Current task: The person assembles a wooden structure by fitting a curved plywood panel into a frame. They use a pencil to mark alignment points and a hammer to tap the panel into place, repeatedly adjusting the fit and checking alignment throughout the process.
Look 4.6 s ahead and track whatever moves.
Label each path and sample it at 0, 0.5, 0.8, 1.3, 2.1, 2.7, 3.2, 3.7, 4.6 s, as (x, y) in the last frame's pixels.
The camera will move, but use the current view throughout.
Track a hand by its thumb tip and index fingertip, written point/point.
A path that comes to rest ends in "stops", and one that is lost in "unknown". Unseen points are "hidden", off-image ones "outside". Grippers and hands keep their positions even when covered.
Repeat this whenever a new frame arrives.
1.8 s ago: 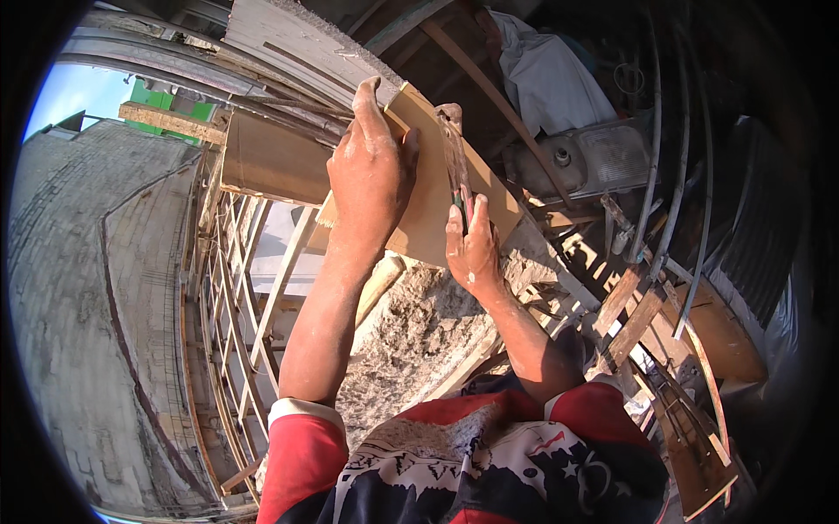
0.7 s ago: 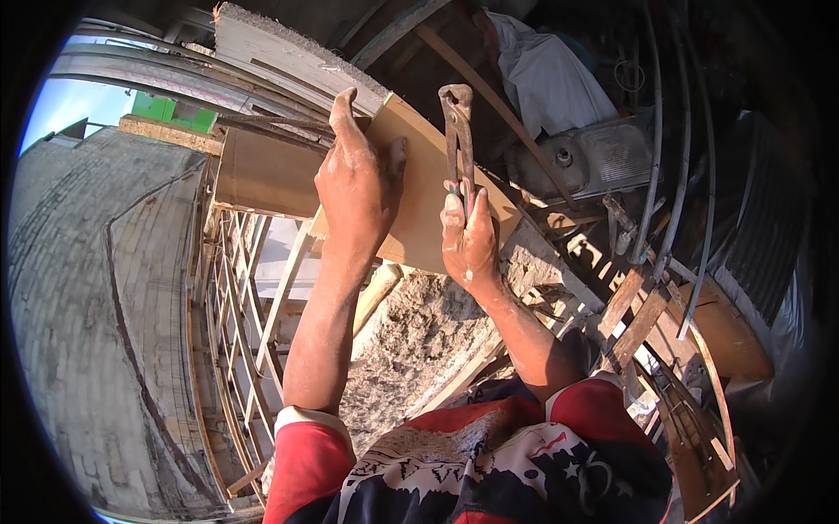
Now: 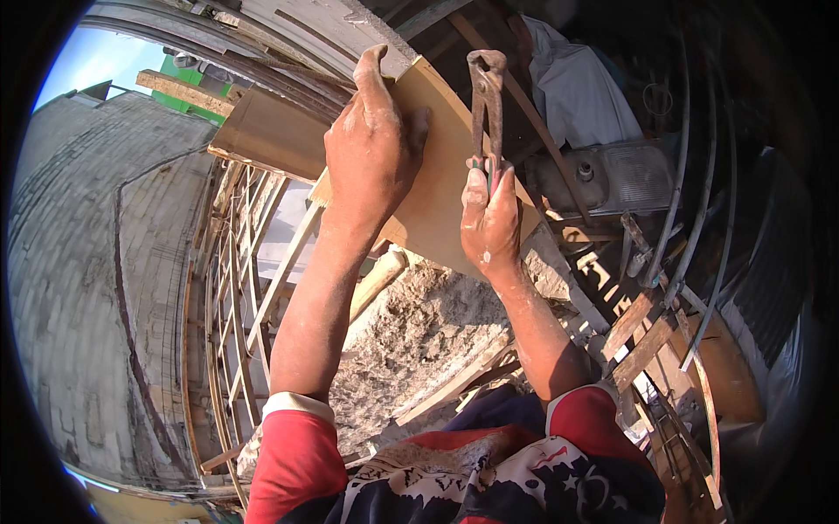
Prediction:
metal pincers with red and green handles: (488, 115) (525, 127) (505, 116) (460, 105) (581, 144) (541, 305) (516, 356) (533, 328) (556, 183)
left hand: (416, 112)/(374, 52) (415, 109)/(380, 48) (412, 110)/(377, 49) (413, 110)/(382, 50) (298, 409)/(292, 406) (273, 435)/(274, 432) (274, 432)/(276, 434) (251, 448)/(253, 450) (434, 267)/(432, 253)
right hand: (469, 179)/(478, 166) (470, 179)/(481, 163) (471, 177)/(479, 166) (471, 164)/(491, 151) (552, 178)/(576, 169) (504, 326)/(547, 295) (488, 376)/(515, 355) (496, 351)/(523, 333) (521, 204)/(536, 194)

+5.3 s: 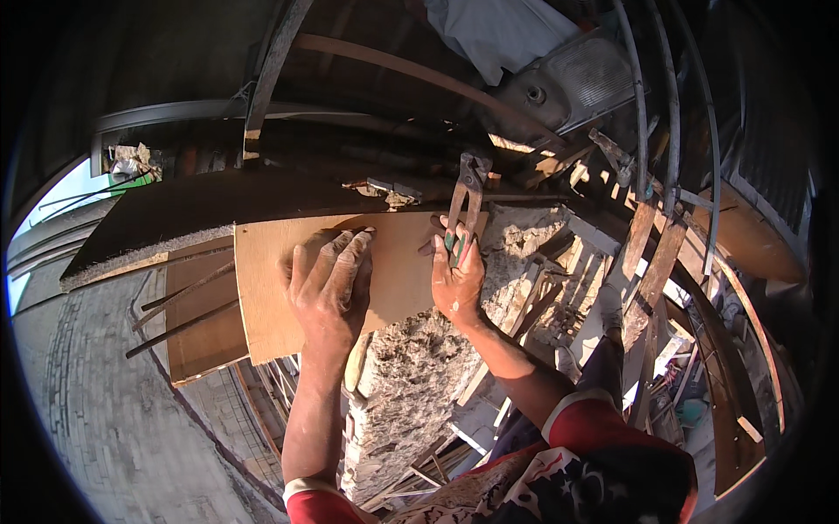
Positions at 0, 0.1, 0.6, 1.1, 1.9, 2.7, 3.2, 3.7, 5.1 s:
metal pincers with red and green handles: (465, 203) (479, 191) (445, 180) (501, 229) (418, 272) (401, 277) (432, 282) (413, 271) (400, 169)
left hand: (356, 255)/(364, 235) (359, 258)/(364, 235) (355, 255)/(364, 231) (355, 254)/(363, 231) (351, 245)/(355, 229) (350, 239)/(354, 224) (350, 239)/(355, 223) (350, 238)/(354, 222) (318, 244)/(313, 198)
right hand: (436, 242)/(450, 224) (444, 232)/(458, 214) (427, 226)/(432, 207) (476, 250)/(481, 239) (423, 302)/(424, 281) (410, 309)/(412, 294) (420, 303)/(419, 276) (423, 299)/(419, 276) (388, 227)/(404, 198)

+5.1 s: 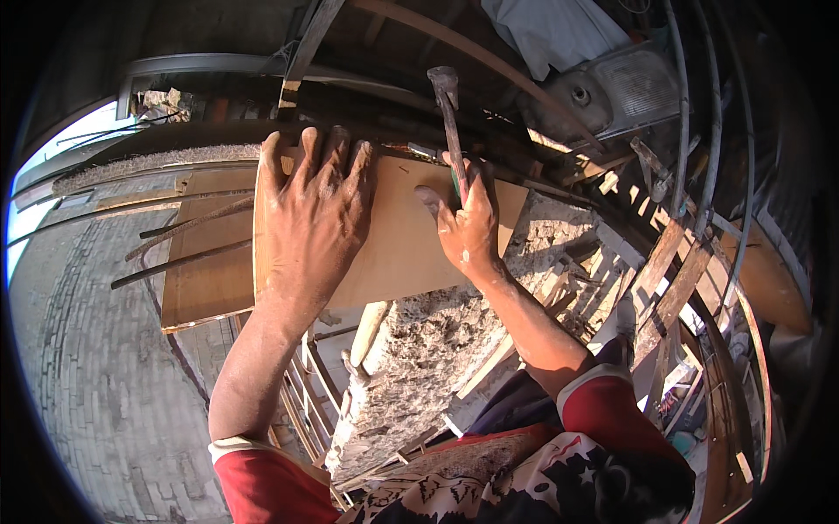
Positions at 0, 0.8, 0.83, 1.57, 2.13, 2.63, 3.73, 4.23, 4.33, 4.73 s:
metal pincers with red and green handles: (452, 131) (430, 206) (430, 206) (466, 195) (428, 211) (437, 207) (448, 209) (407, 209) (446, 219) (486, 201)
left hand: (355, 192)/(357, 141) (374, 159)/(375, 138) (374, 158)/(376, 138) (383, 167)/(397, 142) (390, 161)/(388, 153) (382, 162)/(387, 148) (377, 144)/(383, 105) stops
right hand: (430, 189)/(451, 163) (432, 264)/(435, 246) (432, 262)/(433, 248) (464, 255)/(460, 238) (434, 267)/(433, 260) (430, 266)/(433, 254) (418, 266)/(422, 258) (398, 270)/(405, 263) (413, 275)/(413, 267) (447, 258)/(437, 251)

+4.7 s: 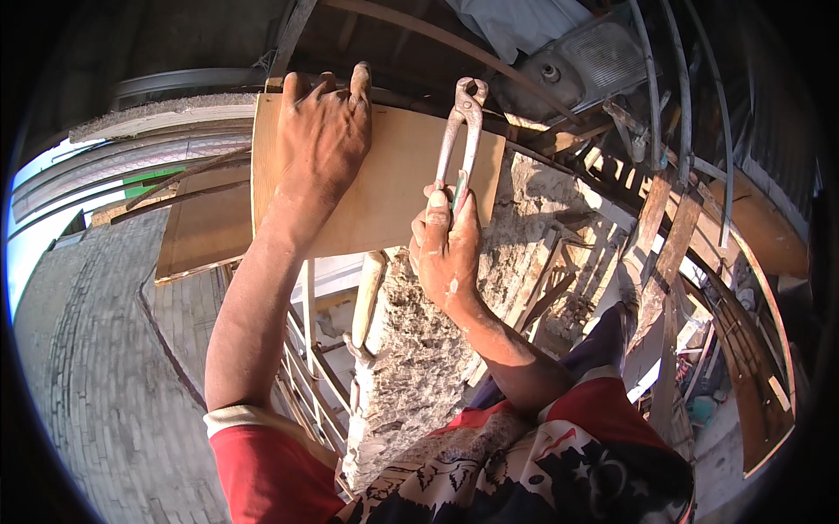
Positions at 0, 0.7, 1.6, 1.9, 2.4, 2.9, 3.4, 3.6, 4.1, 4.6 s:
metal pincers with red and green handles: (460, 141) (468, 154) (390, 162) (478, 138) (504, 144) (513, 133) (524, 183) (527, 205) (535, 261) (396, 430)
left hand: (353, 97)/(361, 64) (352, 100)/(360, 66) (350, 98)/(359, 59) (357, 103)/(365, 63) (361, 272)/(300, 284) (344, 266)/(345, 255) (479, 297)/(481, 283) (476, 255)/(463, 236) (484, 322)/(486, 289) (389, 423)/(400, 416)
right hand: (432, 199)/(422, 197) (432, 203)/(420, 199) (387, 215)/(401, 207) (453, 181)/(460, 172) (486, 173)/(489, 159) (496, 156)/(506, 136) (499, 162)/(504, 154) (501, 159)/(503, 148) (537, 307)/(553, 289) (349, 387)/(339, 385)

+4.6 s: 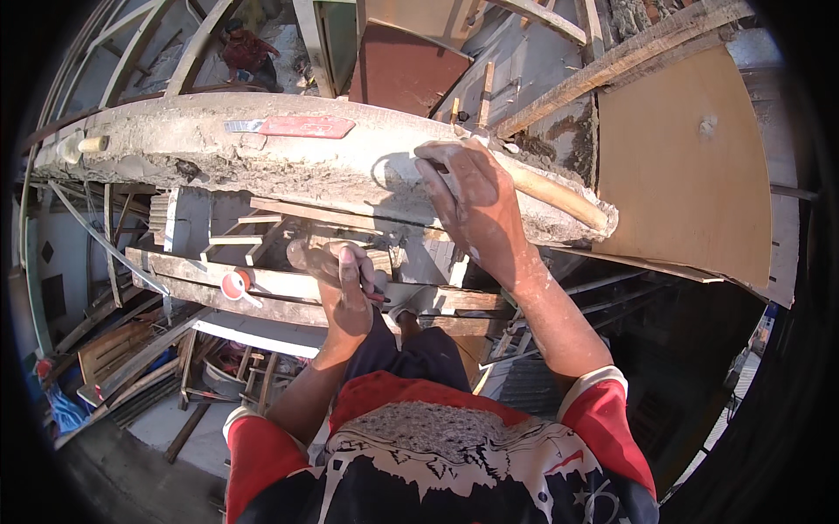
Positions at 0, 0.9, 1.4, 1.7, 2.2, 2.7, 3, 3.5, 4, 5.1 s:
metal pincers with red and green handles: (334, 266) (480, 227) (386, 137) (338, 125) (344, 133) (350, 134) (350, 138) stops
red utility knife: (296, 127) (595, 292) (575, 262) (596, 262) (573, 259) (603, 261) (563, 261) (611, 264) (605, 262) (577, 267)
left hand: (346, 252)/(362, 256) (491, 236)/(486, 233) (402, 102)/(409, 140) (347, 91)/(364, 127) (360, 115)/(370, 145) (367, 117)/(373, 153) (364, 122)/(369, 158) (367, 123)/(368, 160) (370, 122)/(365, 158) (367, 128)/(362, 160)
right hand: (427, 175)/(429, 153) (574, 311)/(592, 296) (561, 258)/(562, 257) (586, 260)/(577, 253) (559, 256)/(583, 261) (591, 257)/(584, 254) (553, 256)/(563, 259) (603, 264)/(585, 255) (588, 253)/(596, 256) (562, 262)/(559, 262)

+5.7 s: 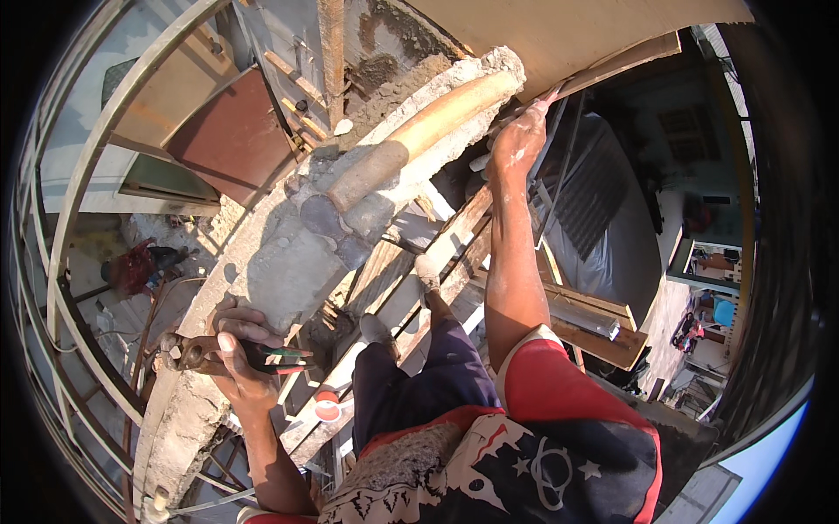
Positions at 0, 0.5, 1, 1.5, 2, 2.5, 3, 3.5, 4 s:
red utility knife: (548, 98) (530, 114) (511, 127) (535, 122) (458, 195) (546, 101) (495, 164) (536, 109) (531, 110)
left hand: (223, 335)/(266, 341) (219, 333)/(259, 333) (223, 320)/(252, 318) (225, 333)/(258, 335) (222, 338)/(267, 347) stops
right hand: (535, 105)/(517, 118) (514, 119)/(506, 126) (490, 143)/(489, 143) (521, 129)/(520, 125) (457, 187)/(462, 178) (529, 107)/(519, 116) (481, 170)/(483, 164) (521, 114)/(508, 120) (517, 116)/(507, 123)

